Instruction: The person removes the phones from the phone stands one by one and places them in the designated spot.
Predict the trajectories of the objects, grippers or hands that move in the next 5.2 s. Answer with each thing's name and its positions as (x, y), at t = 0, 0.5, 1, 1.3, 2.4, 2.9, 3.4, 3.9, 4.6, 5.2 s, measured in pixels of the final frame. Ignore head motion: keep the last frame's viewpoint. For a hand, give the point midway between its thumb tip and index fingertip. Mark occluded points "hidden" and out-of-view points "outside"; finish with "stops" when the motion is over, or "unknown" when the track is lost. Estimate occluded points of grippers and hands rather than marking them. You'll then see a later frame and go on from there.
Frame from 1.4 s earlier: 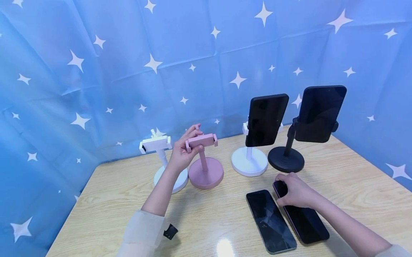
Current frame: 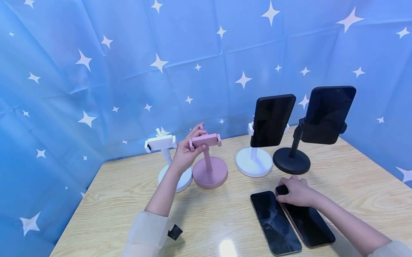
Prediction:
pink phone stand: (209, 162) (208, 160) (208, 160) (207, 160) (208, 151) stops
white phone stand: (254, 152) (254, 152) (254, 152) (254, 152) (254, 152) (255, 152) (255, 154) (252, 158) (242, 179) (229, 199)
large black phone: (273, 121) (273, 121) (273, 121) (273, 121) (273, 121) (272, 120) (270, 125) (266, 128) (255, 143) (238, 164)
left hand: (211, 140) (211, 138) (211, 138) (210, 138) (244, 151) (258, 129) (257, 132) (253, 135) (236, 151) (223, 175)
right hand: (283, 195) (283, 194) (282, 195) (283, 195) (286, 140) (287, 126) (286, 134) (283, 138) (274, 156) (259, 173)

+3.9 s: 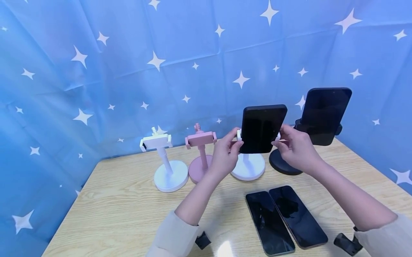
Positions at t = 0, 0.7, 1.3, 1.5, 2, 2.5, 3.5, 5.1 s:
white phone stand: (247, 158) (237, 180) (224, 200) (222, 203) (222, 206) (223, 206) (215, 207) (210, 205)
large black phone: (262, 129) (249, 144) (232, 165) (231, 169) (233, 173) (233, 173) (224, 173) (231, 175)
left hand: (249, 136) (232, 152) (218, 175) (217, 180) (219, 185) (224, 185) (224, 185) (228, 187)
right hand: (279, 139) (269, 157) (254, 173) (251, 177) (252, 180) (259, 167) (219, 157) (224, 166)

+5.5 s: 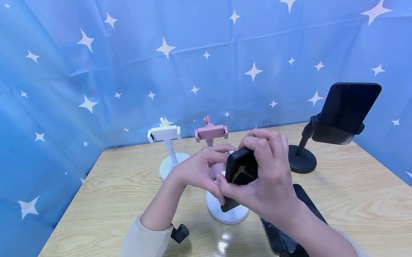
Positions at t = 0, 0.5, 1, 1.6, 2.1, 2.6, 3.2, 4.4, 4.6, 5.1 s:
white phone stand: (218, 204) (217, 204) (224, 201) (231, 193) (230, 190) (240, 171) (254, 150) (250, 148) stops
large black phone: (243, 176) (242, 179) (256, 185) (279, 194) (323, 211) (351, 219) (351, 218) (342, 215) stops
left hand: (240, 187) (239, 183) (245, 178) (247, 170) (248, 164) (262, 143) (279, 118) (271, 121) stops

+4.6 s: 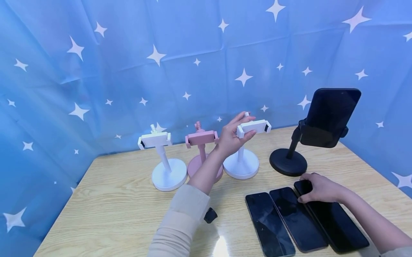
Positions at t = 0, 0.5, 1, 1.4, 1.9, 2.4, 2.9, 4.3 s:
large black phone: (331, 216) (332, 219) (332, 222) (334, 223) (338, 225) (353, 244) stops
black phone stand: (293, 146) (293, 146) (293, 146) (293, 146) (293, 146) (293, 146) (294, 155) (295, 156)
left hand: (260, 125) (257, 126) (257, 126) (255, 126) (253, 126) (275, 154) (301, 126) (309, 129)
right hand: (304, 191) (304, 191) (304, 189) (304, 189) (307, 186) (327, 161) (344, 121) (345, 133)

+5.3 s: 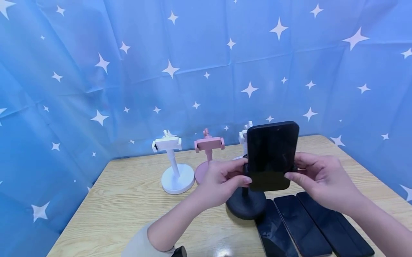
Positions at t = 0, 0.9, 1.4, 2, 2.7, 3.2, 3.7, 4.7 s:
black phone stand: (247, 195) (228, 211) (228, 212) (228, 212) stops
black phone with rounded corners: (271, 156) (246, 177) (249, 179) (247, 178) (243, 176) stops
left hand: (257, 171) (236, 191) (236, 189) (249, 186) (239, 196) (238, 197) (240, 196) (242, 195)
right hand: (287, 168) (262, 185) (264, 187) (244, 163) (236, 159) stops

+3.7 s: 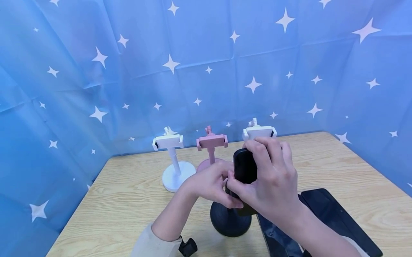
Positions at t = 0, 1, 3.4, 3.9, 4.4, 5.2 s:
black phone stand: (231, 211) (231, 211) (239, 206) (237, 207) (236, 200) (262, 175)
black phone with rounded corners: (252, 178) (253, 180) hidden (312, 205) (336, 204) (384, 226)
left hand: (245, 198) (247, 197) (259, 183) (260, 186) (262, 175) (296, 142)

